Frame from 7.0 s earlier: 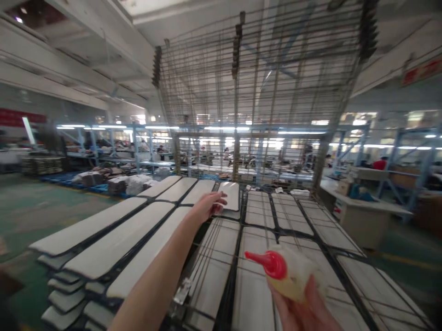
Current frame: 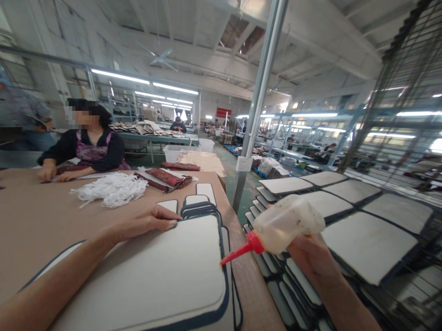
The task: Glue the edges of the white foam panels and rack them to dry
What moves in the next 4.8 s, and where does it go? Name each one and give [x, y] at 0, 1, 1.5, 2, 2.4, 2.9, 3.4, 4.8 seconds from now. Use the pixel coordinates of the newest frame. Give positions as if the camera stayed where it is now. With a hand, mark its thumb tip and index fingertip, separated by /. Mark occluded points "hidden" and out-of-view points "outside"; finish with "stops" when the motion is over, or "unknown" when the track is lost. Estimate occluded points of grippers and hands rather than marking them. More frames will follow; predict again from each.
glue bottle with red nozzle: [285, 224] [285, 226] [285, 219] [261, 179] [264, 195] [257, 200] [251, 208] [277, 233]
long white foam panel with dark border: [142, 280] [144, 281] [148, 275] [153, 272] [147, 300] [129, 296] [118, 284] [140, 263]
left hand: [182, 225]/[186, 231] [176, 222]/[182, 223] [176, 221]/[183, 223] [177, 225]/[183, 226] [165, 238]/[169, 236] [148, 236]/[157, 235] [139, 228]/[151, 229] [148, 224]/[156, 221]
right hand: [294, 232]/[287, 204] [289, 231]/[286, 209] [292, 223]/[285, 196] [273, 188]/[261, 167] [276, 196]/[263, 187] [268, 202]/[257, 188] [260, 212]/[255, 190] [276, 243]/[291, 214]

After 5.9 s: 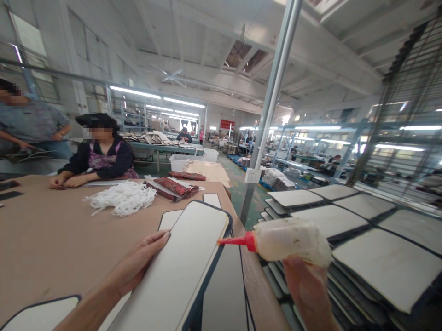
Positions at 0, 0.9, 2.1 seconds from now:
glue bottle with red nozzle: [289, 242] [280, 250] [277, 277]
long white foam panel with dark border: [174, 271] [171, 283] [171, 277]
left hand: [177, 235]/[180, 232] [178, 231]/[178, 232] [184, 218]/[178, 222]
right hand: [289, 248]/[298, 225] [280, 260]/[280, 231] [283, 292]/[279, 247]

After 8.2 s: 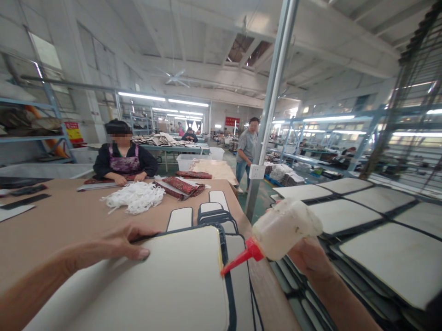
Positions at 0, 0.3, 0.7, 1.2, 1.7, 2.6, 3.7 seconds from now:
glue bottle with red nozzle: [285, 230] [289, 238] [291, 241] [289, 237] [287, 236] [278, 233] [273, 227]
long white foam panel with dark border: hidden hidden [144, 285] [151, 271] [170, 257] [182, 257] [181, 257]
right hand: [290, 237]/[284, 204] [291, 246]/[286, 211] [289, 249]/[290, 213] [291, 247]/[294, 217] [287, 242]/[297, 220] [279, 237]/[289, 216] [273, 231]/[280, 214]

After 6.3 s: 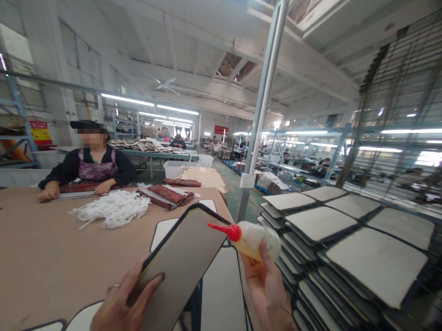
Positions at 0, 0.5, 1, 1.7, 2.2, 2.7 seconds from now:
glue bottle with red nozzle: [254, 240] [272, 244] [269, 235] [267, 229] [264, 214] [272, 212]
long white foam panel with dark border: [174, 271] [168, 281] [171, 285] [173, 286] [177, 284] [185, 282]
left hand: [152, 277]/[152, 263] [164, 252]/[164, 248] [169, 259]/[171, 257] [173, 257]/[174, 259] [178, 260]/[179, 259] [187, 258]/[188, 257]
right hand: [267, 237]/[262, 233] [273, 248]/[276, 227] [267, 243]/[276, 221] [269, 231]/[273, 214] [269, 218]/[269, 199] [275, 216]/[277, 199]

